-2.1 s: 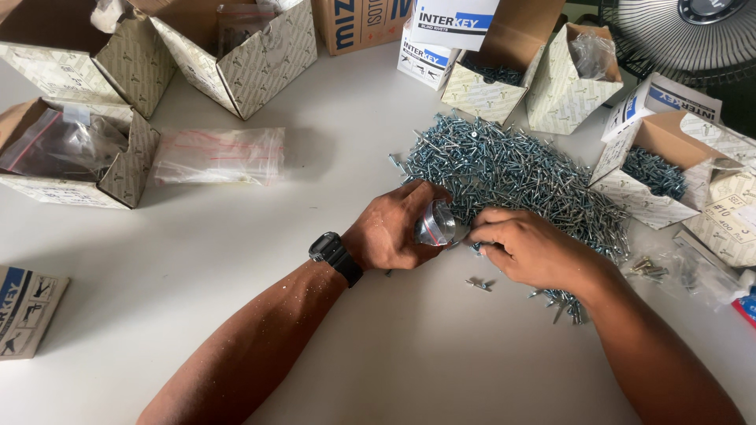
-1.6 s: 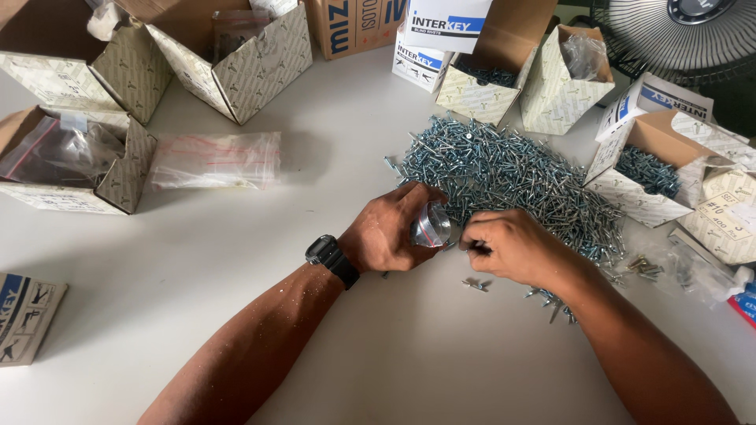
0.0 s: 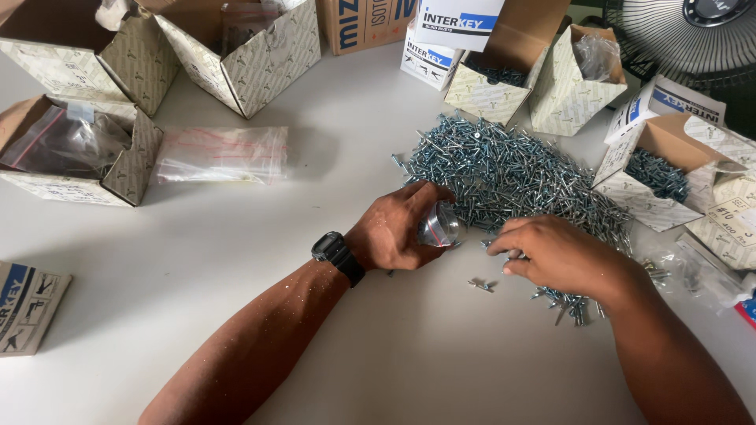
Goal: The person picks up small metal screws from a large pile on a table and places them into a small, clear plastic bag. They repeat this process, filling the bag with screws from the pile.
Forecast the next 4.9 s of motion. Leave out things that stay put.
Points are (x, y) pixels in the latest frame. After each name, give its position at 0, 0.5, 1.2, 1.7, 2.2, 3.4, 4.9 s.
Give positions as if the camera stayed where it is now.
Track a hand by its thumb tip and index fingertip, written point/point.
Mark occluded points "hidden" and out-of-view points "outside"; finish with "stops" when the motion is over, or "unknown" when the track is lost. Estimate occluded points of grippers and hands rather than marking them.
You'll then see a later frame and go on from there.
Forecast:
small clear zip bag: (439, 227) (439, 227) (434, 213) (402, 187) (407, 176) (404, 179) (402, 167)
left hand: (445, 245)/(451, 201) (448, 248)/(451, 196) (440, 230)/(449, 185) (400, 183)/(424, 173) (408, 159)/(403, 157) (406, 159)/(405, 158) (402, 163)/(388, 170)
right hand: (509, 268)/(490, 253) (501, 268)/(496, 262) (463, 209)/(447, 202) (431, 172)/(425, 174) (429, 159)/(427, 133) (418, 159)/(416, 157) (408, 173)/(406, 164)

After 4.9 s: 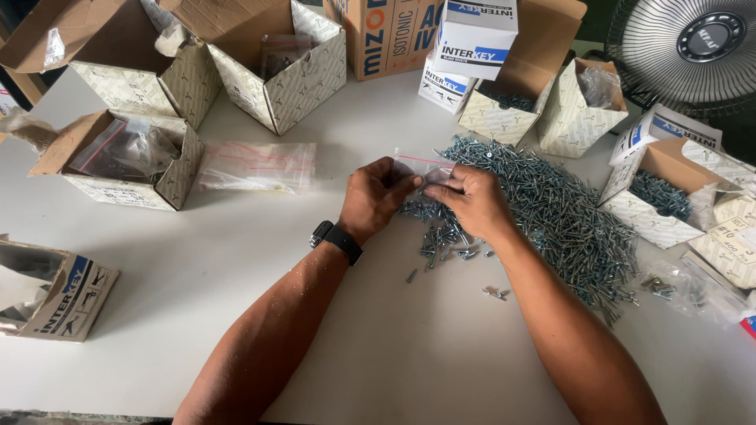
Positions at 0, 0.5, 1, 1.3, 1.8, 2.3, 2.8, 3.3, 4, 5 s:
small clear zip bag: (422, 182) (432, 175) (429, 179) (427, 186) (429, 183) (433, 180) (428, 184) (431, 178) (423, 178) (425, 166)
left hand: (422, 178)/(408, 185) (429, 183)/(414, 182) (418, 177)/(412, 176) (413, 175)/(414, 171) (412, 179)/(417, 163) (421, 179)/(422, 172) (409, 176)/(417, 169) (420, 175)/(418, 166) (413, 169)/(417, 162) (422, 162)/(412, 147)
right hand: (427, 187)/(425, 179) (437, 171)/(438, 164) (430, 183)/(433, 174) (436, 187)/(436, 171) (433, 193)/(431, 175) (443, 176)/(439, 168) (427, 203)/(427, 172) (442, 181)/(434, 170) (434, 182)/(430, 167) (441, 176)/(438, 163)

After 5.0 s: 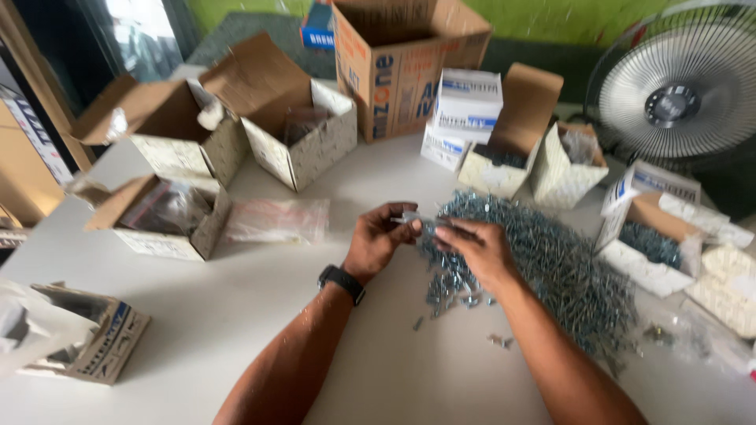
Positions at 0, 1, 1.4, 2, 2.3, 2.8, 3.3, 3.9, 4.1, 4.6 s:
small clear zip bag: (425, 226) (406, 41) hidden hidden hidden hidden hidden hidden hidden hidden
small clear zip bag: hidden hidden hidden hidden hidden hidden (328, 228) (330, 226) (355, 228) (408, 240)
large pile of metal screws: (537, 262) (537, 262) (537, 262) (520, 263) (522, 263) (535, 263) stops
left hand: (421, 223)/(413, 209) (389, 33)/(388, 26) (374, 69)/(388, 57) (413, 254)/(416, 233) (414, 261)/(418, 239) (423, 264)/(422, 245) (310, 217)/(308, 209) (309, 215)/(306, 209) (324, 212)/(321, 203) (401, 236)/(392, 220)
right hand: (439, 235)/(437, 223) (421, 39)/(424, 29) (431, 69)/(433, 54) (454, 296)/(464, 248) (453, 293)/(463, 248) (419, 256)/(418, 243) (328, 231)/(335, 231) (338, 230)/(345, 235) (382, 228)/(382, 233) (424, 258)/(428, 257)

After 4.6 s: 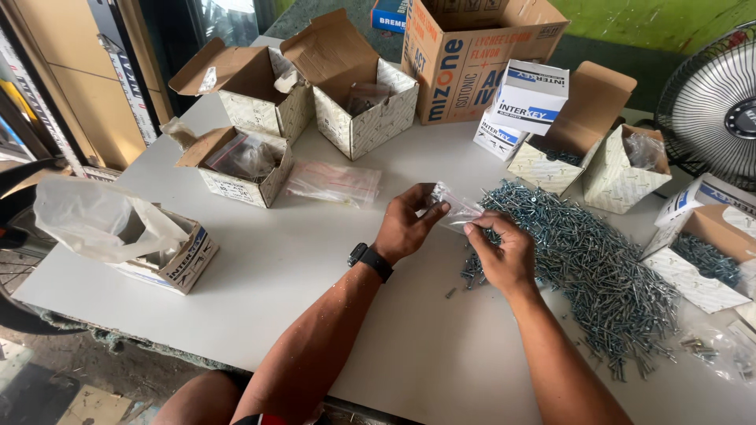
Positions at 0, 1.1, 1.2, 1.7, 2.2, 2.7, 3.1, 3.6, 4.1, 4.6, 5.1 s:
small clear zip bag: (455, 209) (470, 229) (471, 227) (466, 219) (467, 228) (461, 226) (462, 217) (458, 212) (461, 204) (436, 213) (429, 209)
left hand: (449, 204)/(441, 189) (485, 266)/(482, 192) (480, 258)/(480, 193) (455, 241)/(472, 193) (452, 241)/(471, 192) (443, 239)/(466, 189) (442, 237)/(458, 181) (449, 229)/(454, 187) (445, 188)/(432, 189) (452, 184)/(451, 201) (438, 184)/(441, 196)
right hand: (468, 228)/(472, 227) (464, 232)/(480, 231) (465, 231)/(478, 234) (469, 229)/(474, 215) (471, 253)/(459, 212) (459, 247)/(453, 236) (457, 235)/(459, 234) (456, 233)/(457, 227) (475, 228)/(483, 198) (442, 246)/(452, 209) (435, 249)/(440, 203)

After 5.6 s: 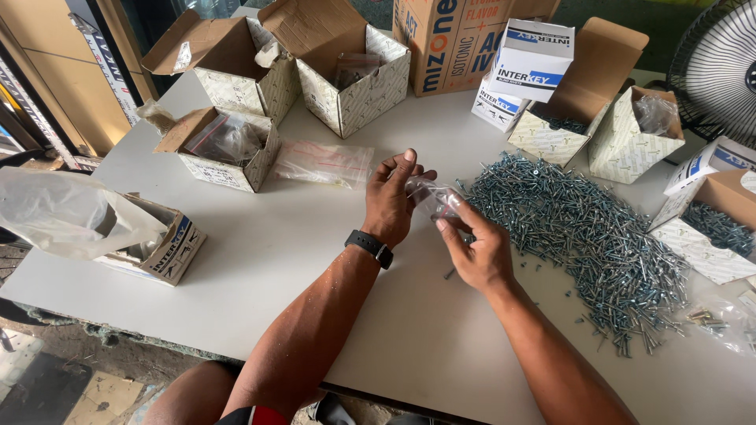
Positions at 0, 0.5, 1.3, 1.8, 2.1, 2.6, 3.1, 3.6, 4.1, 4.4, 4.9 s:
small clear zip bag: (432, 197) (462, 198) (453, 201) (472, 203) (462, 205) (455, 205) (455, 208) (447, 204) stops
large pile of metal screws: (575, 230) (575, 230) (575, 230) (575, 230) (575, 230) (575, 230) (575, 230) (575, 230) (591, 230) (591, 231) (579, 231)
left hand: (414, 153)/(412, 159) (441, 170)/(444, 177) (431, 166)/(431, 178) (461, 232)/(480, 170) (455, 216)/(471, 176) (451, 214)/(465, 182) (454, 217)/(461, 195) (459, 219)/(455, 190) (458, 220)/(454, 190) (461, 220)/(456, 189) (464, 219)/(458, 190)
right hand: (446, 224)/(446, 193) (483, 200)/(481, 194) (471, 200)/(469, 194) (469, 204)/(465, 189) (458, 215)/(459, 207) (450, 219)/(455, 213) (454, 215)/(455, 210) (529, 195)/(529, 188) (513, 254)/(536, 210) (496, 260)/(522, 211) (569, 228)/(605, 208)

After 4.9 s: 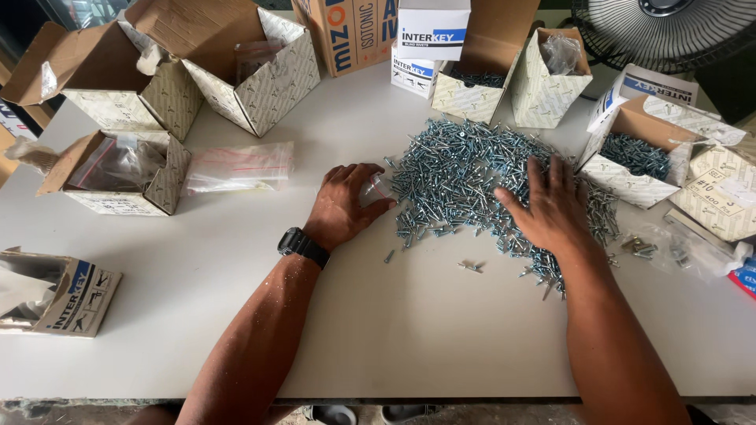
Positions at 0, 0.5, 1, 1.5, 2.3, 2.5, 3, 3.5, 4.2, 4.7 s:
large pile of metal screws: (499, 190) (501, 190) (505, 191) (496, 191) (497, 196) (482, 197) (488, 198) (484, 202) (477, 200) (470, 202)
right hand: (498, 187)/(533, 159) (449, 213)/(484, 171) (433, 223)/(455, 171) (489, 184)/(527, 155) (457, 209)/(481, 158) (539, 190)/(552, 167) (505, 196)/(527, 161) (571, 190)/(582, 177) (478, 213)/(520, 177) (464, 204)/(467, 164)

